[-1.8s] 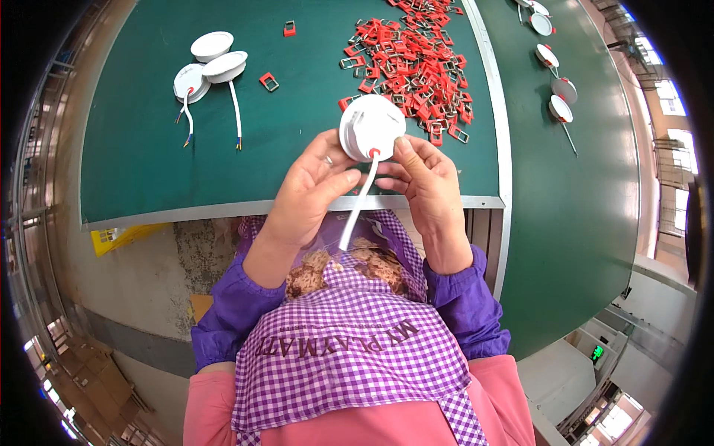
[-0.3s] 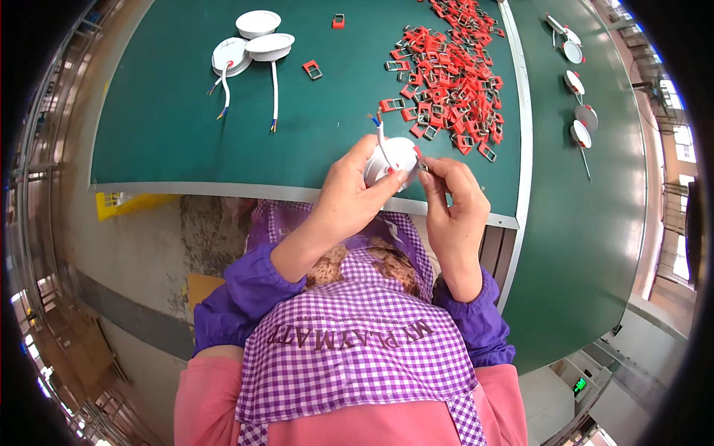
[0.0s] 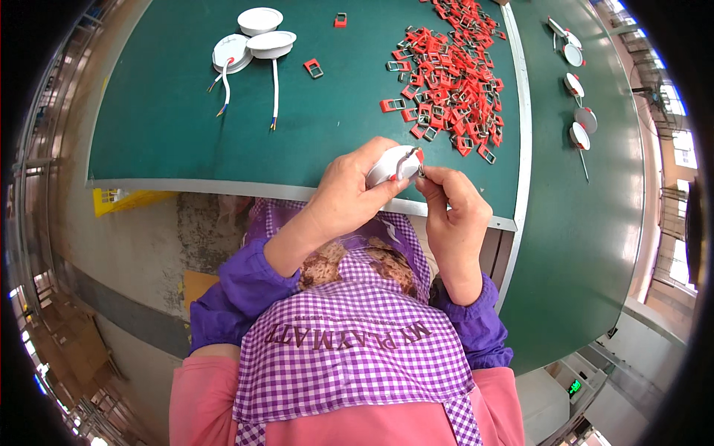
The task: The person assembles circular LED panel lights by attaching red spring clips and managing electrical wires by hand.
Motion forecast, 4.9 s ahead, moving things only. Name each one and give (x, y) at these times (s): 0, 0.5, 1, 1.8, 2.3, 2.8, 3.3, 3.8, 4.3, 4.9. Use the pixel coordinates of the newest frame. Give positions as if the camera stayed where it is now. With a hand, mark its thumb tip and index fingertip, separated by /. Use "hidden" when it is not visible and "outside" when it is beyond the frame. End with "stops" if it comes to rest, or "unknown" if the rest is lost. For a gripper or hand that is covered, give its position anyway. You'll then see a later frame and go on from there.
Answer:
round white LED light with cable: (394, 167) (396, 173) (567, 165) (618, 196) stops
round white LED light with cable: (271, 45) (271, 45) (271, 45) (388, 145) (402, 161) (408, 166) (409, 204) (402, 199) (390, 209) (396, 225)
red spring clip: (421, 163) (442, 179) (547, 145) hidden hidden hidden hidden hidden hidden hidden
red spring clip: hidden hidden hidden (458, 162) (431, 157) (437, 160) (439, 194) (433, 193) (429, 206) (422, 224)
left hand: (406, 182)/(405, 159) (417, 200)/(422, 175) (351, 118)/(369, 71) (379, 143)/(383, 127) (410, 175)/(402, 152) (409, 184)/(412, 160) (409, 220)/(416, 201) (411, 217)/(414, 191) (386, 220)/(397, 188) (403, 227)/(409, 197)
right hand: (426, 181)/(429, 173) (436, 202)/(445, 167) (560, 193)/(558, 184) (466, 168)/(470, 165) (435, 179)/(439, 168) (437, 183)/(443, 177) (431, 213)/(441, 185) (422, 209)/(432, 185) (411, 202)/(415, 218) (431, 202)/(425, 234)

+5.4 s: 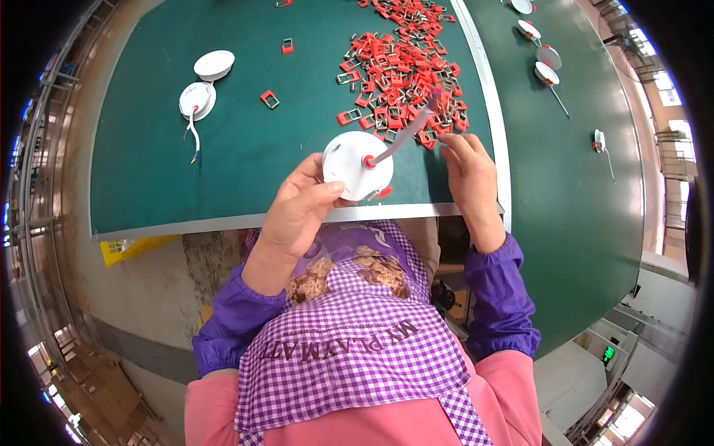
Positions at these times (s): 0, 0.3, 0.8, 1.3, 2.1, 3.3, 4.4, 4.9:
round white LED light with cable: (357, 165) (341, 167) (349, 177) (357, 178) (365, 182) (565, 141) stops
round white LED light with cable: (197, 100) (197, 100) (197, 100) (197, 100) (197, 100) (235, 109) (324, 154) (359, 166)
red spring clip: (380, 194) (356, 201) (346, 197) (336, 194) (341, 197) hidden hidden hidden
red spring clip: hidden (434, 138) (424, 144) (391, 163) (404, 168) hidden hidden hidden
red spring clip: hidden hidden hidden hidden hidden (422, 131) (398, 153) (390, 146)
left hand: (338, 186)/(342, 152) (322, 168)/(334, 141) (364, 190)/(357, 157) (375, 190)/(368, 164) (383, 200)/(382, 176) (241, 125)/(217, 94) (337, 179)/(320, 124) (368, 173)/(349, 134)
right hand: (445, 151)/(443, 142) (447, 148)/(446, 143) (433, 141)/(435, 142) (395, 185)/(401, 178) (403, 190)/(414, 182) (427, 149)/(428, 145) (410, 163)/(406, 158) (397, 165)/(399, 154)

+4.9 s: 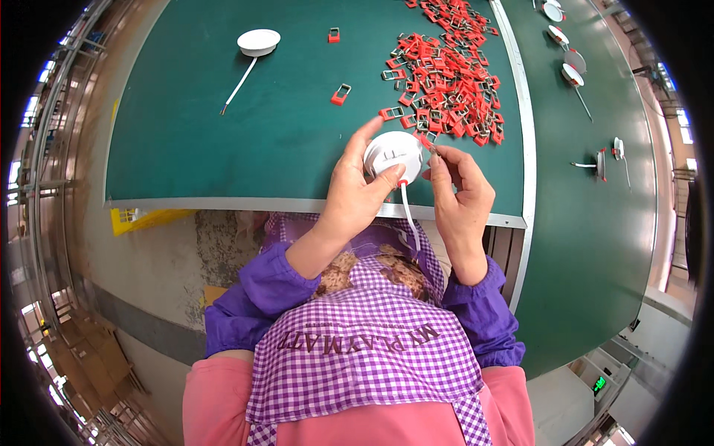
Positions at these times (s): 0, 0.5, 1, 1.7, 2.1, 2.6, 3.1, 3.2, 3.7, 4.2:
round white LED light with cable: (393, 158) (397, 157) (395, 166) (370, 203) (324, 165) (347, 148) (356, 154) (360, 156) (369, 162) (372, 172)
red spring clip: (426, 143) (424, 153) (424, 158) (387, 182) (357, 175) (319, 168) (324, 171) (328, 175) (339, 182) (338, 190)
red spring clip: (392, 113) (392, 113) (392, 113) (392, 113) (390, 118) (383, 138) (384, 144) (385, 147) (392, 152) (399, 161)
left hand: (402, 167)/(386, 126) (404, 171)/(397, 146) (403, 180)/(398, 154) (375, 210)/(382, 165) (303, 160)/(314, 138) (349, 158)/(339, 142) (364, 168)/(358, 144) (367, 171)/(360, 143) (376, 182)/(370, 149) (372, 194)/(373, 161)
right hand: (432, 162)/(435, 151) (427, 174)/(430, 163) (425, 178)/(430, 171) (395, 191)/(393, 169) (400, 114)/(400, 107) (387, 149)/(394, 144) (387, 169)/(392, 161) (390, 169)/(395, 162) (397, 171)/(402, 167) (398, 183)/(406, 173)

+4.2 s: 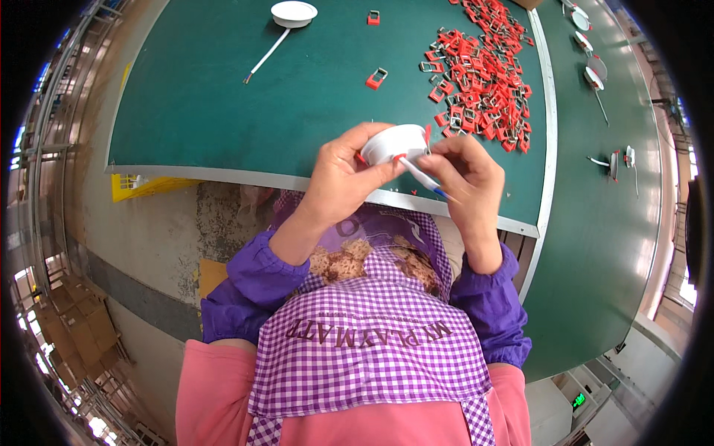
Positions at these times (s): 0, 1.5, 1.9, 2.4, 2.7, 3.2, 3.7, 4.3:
round white LED light with cable: (395, 147) (620, 202) stops
round white LED light with cable: (293, 13) (311, 82) (308, 124) (319, 141) (310, 145) (321, 143) (338, 150) (352, 162)
red spring clip: (377, 78) (384, 101) (386, 112) (384, 116) (382, 119) (380, 129) (376, 148) (390, 151)
left hand: (396, 168)/(400, 135) (299, 83)/(301, 72) (300, 125)/(306, 114) (307, 141)/(316, 127) (301, 144)/(310, 130) (325, 144)/(325, 135) (352, 155)/(338, 137) (362, 170)/(353, 146)
right hand: (424, 160)/(433, 150) (395, 97)/(395, 89) (394, 110)/(399, 100) (384, 130)/(391, 115) (388, 131)/(399, 117) (391, 137)/(400, 130) (383, 163)/(386, 155) (391, 166)/(400, 155)

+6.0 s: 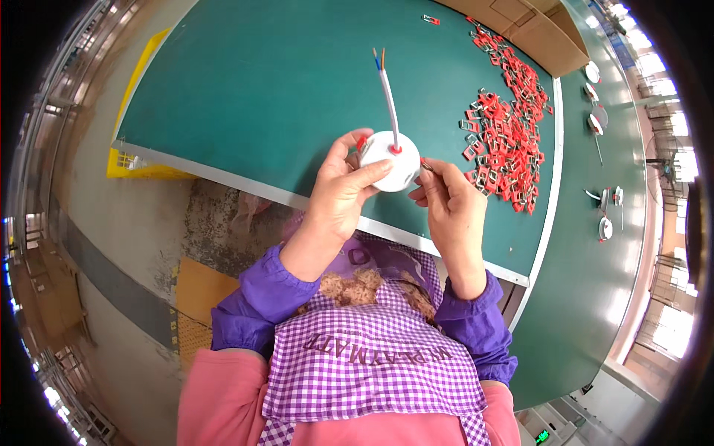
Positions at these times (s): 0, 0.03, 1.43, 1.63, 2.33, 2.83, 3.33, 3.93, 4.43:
round white LED light with cable: (389, 161) (393, 168) (460, 216) (498, 233) (586, 257) (615, 260) stops
red spring clip: (363, 143) (363, 150) (360, 197) (372, 204) hidden hidden hidden hidden hidden
red spring clip: (424, 165) (425, 168) (431, 200) (445, 216) hidden hidden hidden hidden hidden
bunch of red spring clips: (514, 67) (514, 67) (514, 67) (514, 67) (514, 67) (514, 67) (508, 83) (519, 115) (533, 135)
left hand: (385, 165)/(368, 138) (389, 169)/(373, 142) (401, 212)/(386, 184) (410, 228)/(398, 194) (445, 279)/(459, 256) (456, 82)/(444, 54) (486, 50)/(473, 30) (517, 104)/(507, 92) (501, 119)/(493, 101)
right hand: (421, 173)/(421, 169) (424, 175)/(424, 170) (419, 220)/(439, 183) (427, 233)/(443, 200) (562, 261)/(555, 252) (557, 150)/(559, 143) (525, 83)/(526, 72) (515, 116)/(510, 103) (514, 89)/(510, 81)

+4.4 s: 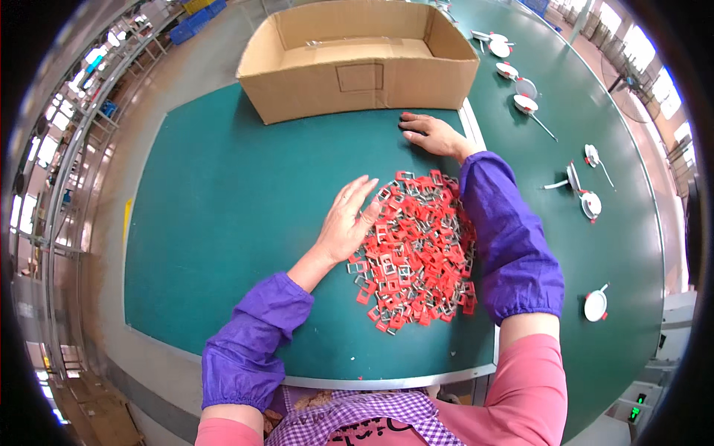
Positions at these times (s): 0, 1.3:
bunch of red spring clips: (417, 201) (404, 235)
left hand: (376, 206)/(371, 181) (396, 279)/(372, 245)
right hand: (404, 137)/(400, 127) (417, 197)/(404, 191)

